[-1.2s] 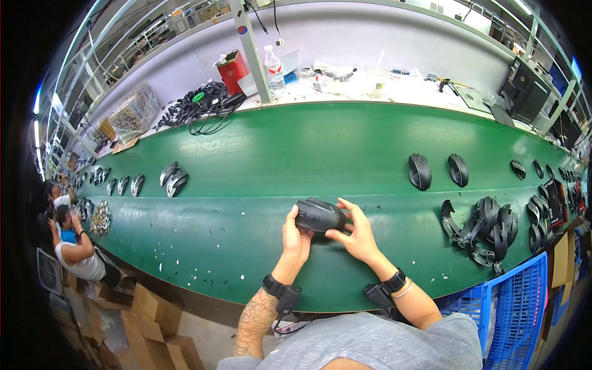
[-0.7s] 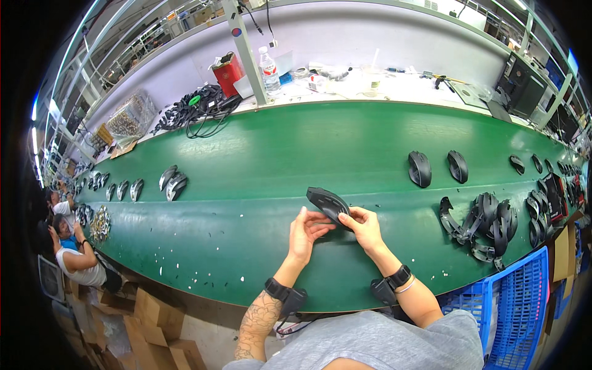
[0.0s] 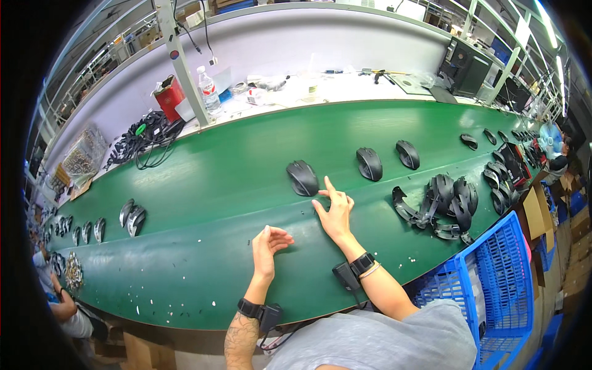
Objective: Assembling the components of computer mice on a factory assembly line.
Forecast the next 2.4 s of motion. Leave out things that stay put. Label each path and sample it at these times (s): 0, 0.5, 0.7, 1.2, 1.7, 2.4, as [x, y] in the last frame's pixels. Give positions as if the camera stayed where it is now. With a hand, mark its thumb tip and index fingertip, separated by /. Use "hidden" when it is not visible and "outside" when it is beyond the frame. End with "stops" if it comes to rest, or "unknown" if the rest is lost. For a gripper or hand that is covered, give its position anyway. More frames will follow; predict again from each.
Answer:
left hand: [265, 226]/[284, 234] [280, 227]/[294, 233] [290, 223]/[300, 229] [277, 218]/[282, 217] [286, 224]/[293, 226] [246, 200]/[237, 192]
right hand: [316, 203]/[329, 178] [390, 198]/[400, 172] [382, 190]/[386, 160] [320, 214]/[318, 187] [304, 232]/[295, 205] [305, 223]/[306, 204]

